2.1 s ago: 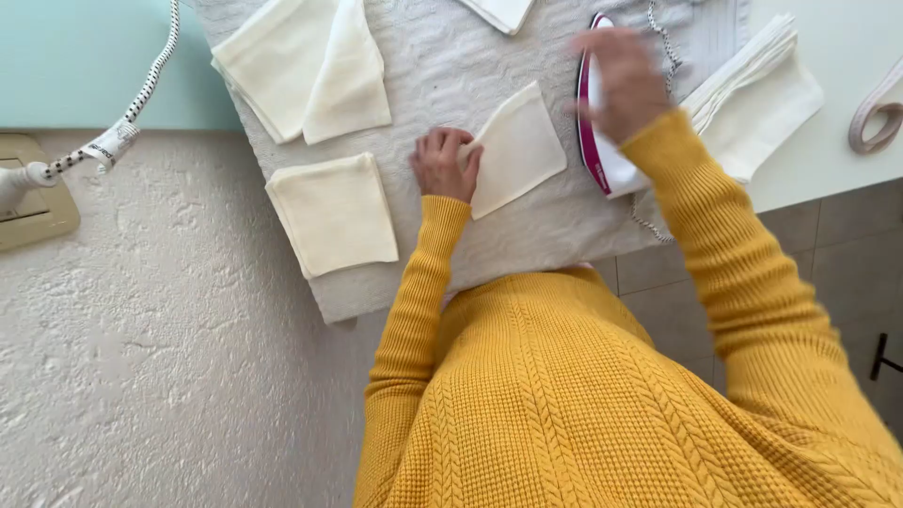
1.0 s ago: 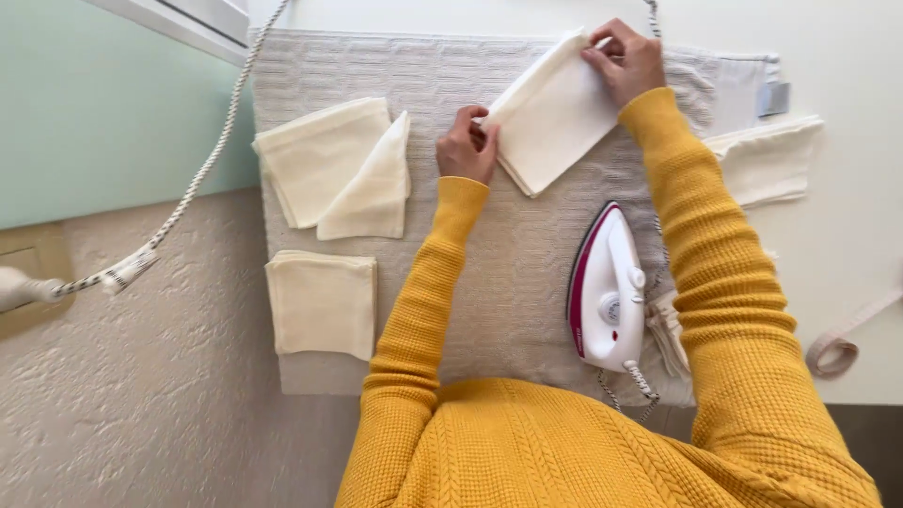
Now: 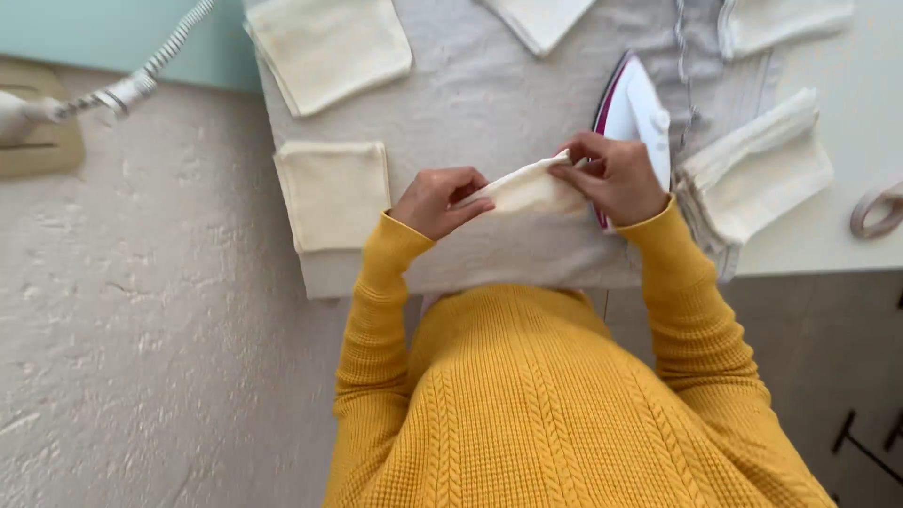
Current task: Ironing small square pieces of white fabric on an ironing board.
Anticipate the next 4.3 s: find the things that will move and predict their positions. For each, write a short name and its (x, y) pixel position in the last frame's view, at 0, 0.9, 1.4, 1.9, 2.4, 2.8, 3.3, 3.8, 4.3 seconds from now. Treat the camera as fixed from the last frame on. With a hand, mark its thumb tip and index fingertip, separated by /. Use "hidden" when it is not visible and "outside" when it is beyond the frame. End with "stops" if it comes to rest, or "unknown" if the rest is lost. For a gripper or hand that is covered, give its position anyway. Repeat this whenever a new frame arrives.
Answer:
white and magenta iron: (632, 130) (629, 144) (543, 140) (533, 163) (512, 177) (494, 182) (479, 193) (468, 179) (462, 178)
small white fabric piece: (525, 189) (515, 165) (504, 180) (500, 175) (499, 159) stops
left hand: (490, 197)/(480, 186) (488, 152)/(474, 140) (484, 151)/(471, 146) (473, 142)/(455, 143) (453, 156)/(446, 151) (441, 204)/(419, 180) (435, 201)/(423, 181) (429, 211)/(424, 194) (431, 210)/(425, 195)
right hand: (553, 170)/(561, 157) (634, 152)/(638, 155) (537, 156)/(568, 142) (524, 176)/(552, 155) (506, 187)/(537, 169) (488, 202)/(518, 183) (472, 205)/(500, 182) (463, 195)/(499, 183) (461, 196)/(496, 180)

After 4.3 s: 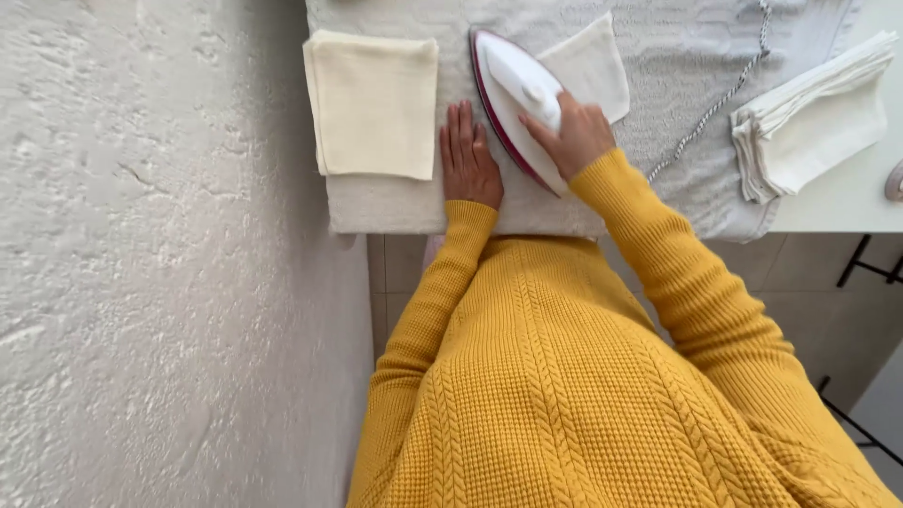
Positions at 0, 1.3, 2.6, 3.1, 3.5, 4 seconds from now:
white and magenta iron: (521, 106) (525, 114) (522, 108) (530, 110) (526, 90) (540, 97)
right hand: (525, 125)/(559, 111) (523, 123)/(555, 114) (524, 124)/(559, 107) (528, 118)/(561, 104) (528, 107)/(560, 96) (541, 107)/(570, 100)

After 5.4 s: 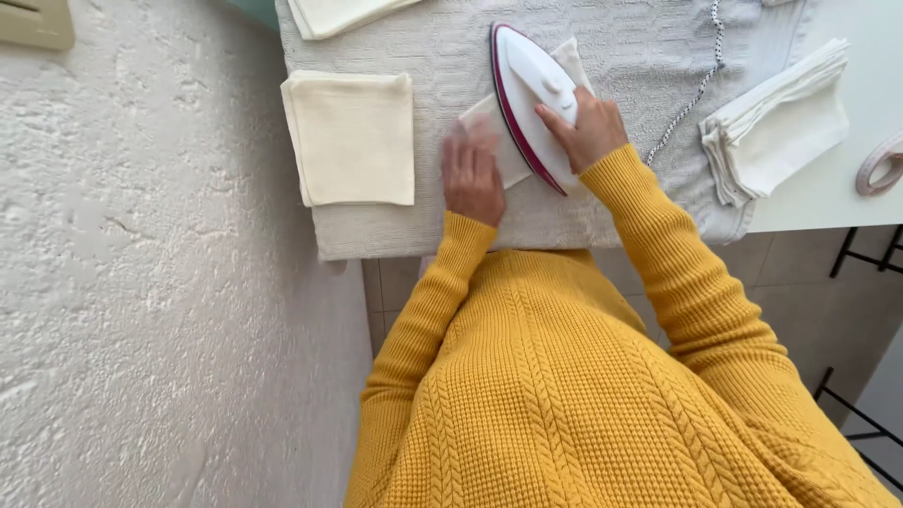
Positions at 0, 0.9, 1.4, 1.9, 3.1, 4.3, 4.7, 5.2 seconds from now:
white and magenta iron: (538, 103) (550, 101) (552, 97) (555, 81) (577, 93) (587, 91) (599, 109) (664, 89)
small white fabric piece: (525, 113) (525, 113) (525, 113) (525, 113) (525, 113) (525, 113) (525, 113) (548, 111)
left hand: (488, 157)/(497, 129) (737, 453)/(739, 407) (510, 124)/(497, 82) (521, 129)/(500, 84) (525, 126)/(510, 80) (536, 114)/(537, 72) (535, 111)/(530, 65) (509, 116)/(483, 73)
right hand: (537, 105)/(565, 97) (548, 101)/(577, 94) (555, 95)/(582, 84) (559, 85)/(581, 88) (579, 89)/(601, 85) (591, 88)/(613, 105) (605, 107)/(620, 114) (655, 67)/(703, 25)

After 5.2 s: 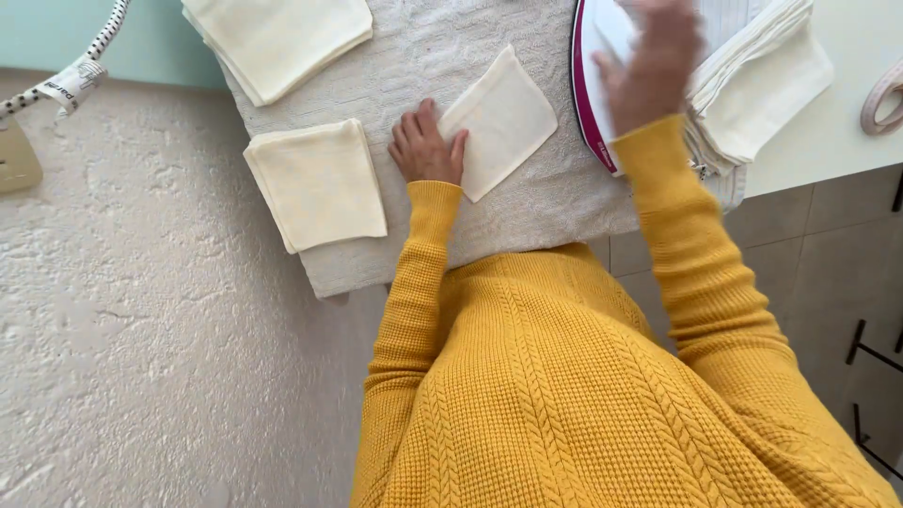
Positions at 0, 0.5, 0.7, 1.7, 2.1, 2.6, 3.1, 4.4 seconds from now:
white and magenta iron: (607, 78) (621, 70) (621, 70) (515, 96) (505, 121) (481, 119) (458, 127) (460, 163)
small white fabric piece: (492, 124) (489, 124) (480, 88) (475, 135) stops
left hand: (465, 131)/(428, 97) (450, 138)/(429, 115) (443, 150)/(427, 127) (444, 171)/(422, 146) (439, 184)/(419, 160) (446, 200)/(419, 172) (437, 204)/(422, 173) (432, 198)/(412, 169)
right hand: (589, 61)/(625, 11) (508, 79)/(510, 68) (532, 62)/(536, 69) (512, 103)/(542, 100) (502, 123)/(534, 113) (480, 135)/(512, 136) (455, 137)/(493, 130) (450, 167)/(483, 151)

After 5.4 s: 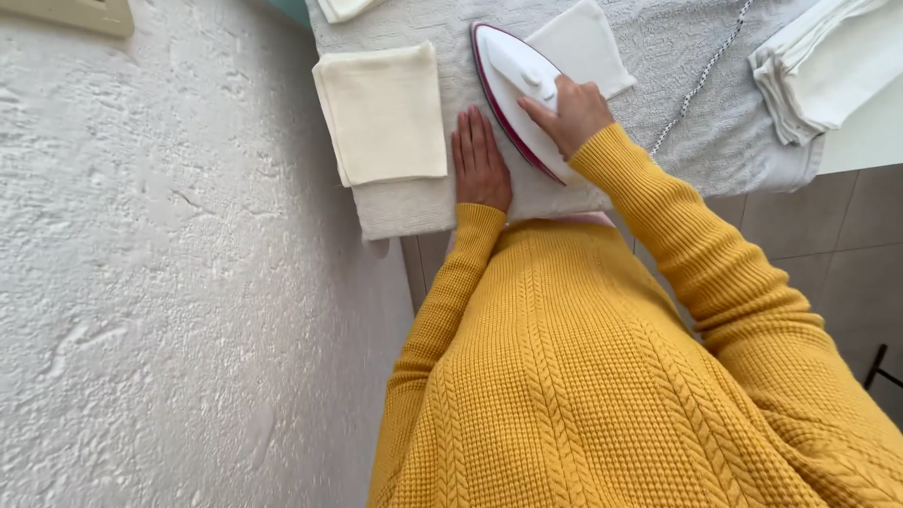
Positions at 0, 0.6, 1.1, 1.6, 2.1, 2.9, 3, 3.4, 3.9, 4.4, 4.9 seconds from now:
white and magenta iron: (522, 97) (528, 103) (520, 89) (525, 93) (527, 94) (529, 85) (524, 83) (531, 67) (541, 68) (553, 63) (562, 69)
left hand: (491, 153)/(481, 117) (492, 154)/(480, 118) (491, 155)/(479, 118) (490, 149)/(479, 114) (492, 151)/(479, 114) (491, 151)/(480, 115) (491, 151)/(480, 115) (491, 157)/(481, 120) (514, 125)/(491, 84) stops
right hand: (523, 106)/(554, 104) (527, 111)/(560, 104) (520, 97)/(552, 99) (518, 89)/(550, 82) (520, 84)/(553, 77) (524, 86)/(557, 83) (524, 78)/(559, 70) (534, 81)/(571, 73) (542, 71)/(573, 81) (550, 64)/(586, 66) (562, 61)/(594, 56)

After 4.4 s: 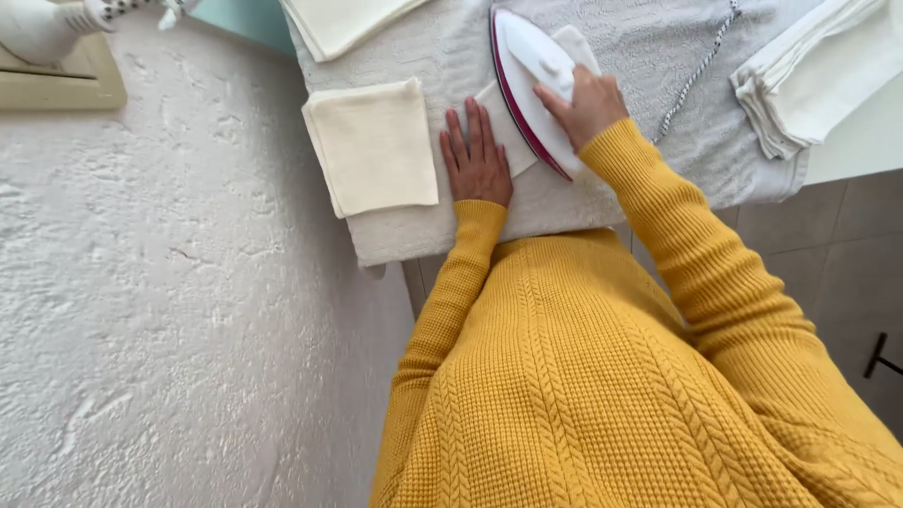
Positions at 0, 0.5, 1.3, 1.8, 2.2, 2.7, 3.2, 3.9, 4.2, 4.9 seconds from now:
white and magenta iron: (539, 87) (547, 92) (558, 82) (566, 83) (568, 75) (580, 76) (588, 79) (620, 109) (640, 101) (688, 74)
left hand: (502, 144)/(477, 107) (501, 148)/(478, 109) (499, 142)/(476, 103) (499, 143)/(477, 104) (540, 102)/(516, 61) (541, 109)/(521, 68) (545, 96)/(529, 48) (555, 87)/(545, 46) (529, 94)/(515, 54) (498, 113)/(478, 92)
right hand: (536, 91)/(572, 89) (548, 85)/(579, 78) (557, 70)/(587, 62) (565, 72)/(598, 68) (573, 71)/(606, 76) (583, 75)/(612, 85) (593, 73)/(618, 85) (621, 99)/(647, 112) (649, 100)/(667, 110) (555, 60)/(557, 32)

